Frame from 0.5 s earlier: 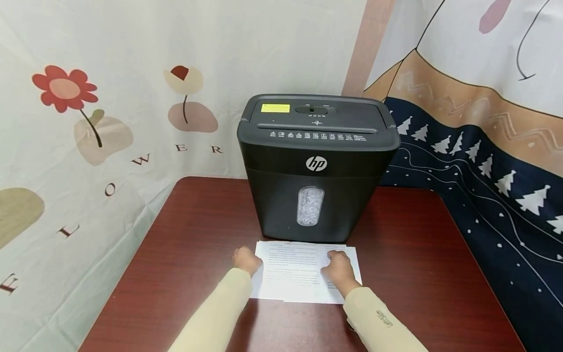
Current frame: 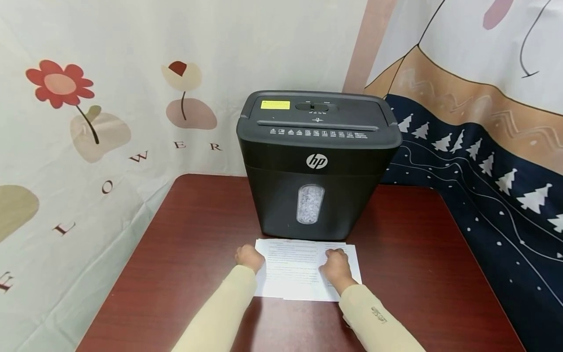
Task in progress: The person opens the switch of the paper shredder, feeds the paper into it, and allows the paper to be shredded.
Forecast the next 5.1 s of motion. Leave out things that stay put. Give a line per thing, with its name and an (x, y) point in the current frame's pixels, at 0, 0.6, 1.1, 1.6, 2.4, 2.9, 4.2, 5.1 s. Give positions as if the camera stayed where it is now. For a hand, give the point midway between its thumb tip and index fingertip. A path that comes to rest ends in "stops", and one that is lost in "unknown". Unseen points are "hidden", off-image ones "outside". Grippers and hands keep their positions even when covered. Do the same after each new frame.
printed white paper sheet: (295, 270) (294, 269) (294, 269) (292, 268) (292, 268) (295, 269) (302, 263) (308, 254)
left hand: (247, 259) (246, 257) (249, 256) (250, 256) (253, 255) (254, 255) (257, 247) (257, 239)
right hand: (319, 262) (320, 260) (319, 260) (319, 260) (322, 255) (325, 256) (335, 253) (346, 243)

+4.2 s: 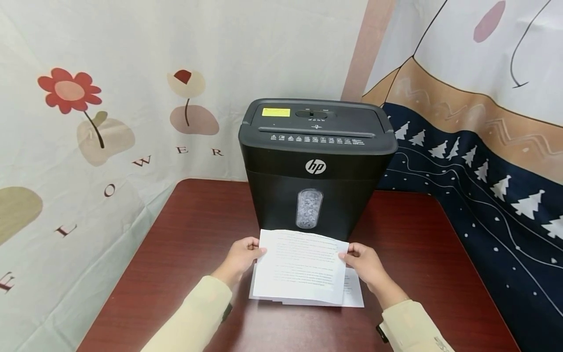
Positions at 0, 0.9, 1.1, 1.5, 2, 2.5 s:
printed white paper sheet: (301, 266) (307, 256) (308, 254) (310, 246) (314, 230) hidden
left hand: (257, 250) (257, 241) (256, 238) (256, 231) (259, 218) unknown
right hand: (334, 257) (345, 246) (347, 244) (349, 236) (358, 224) unknown

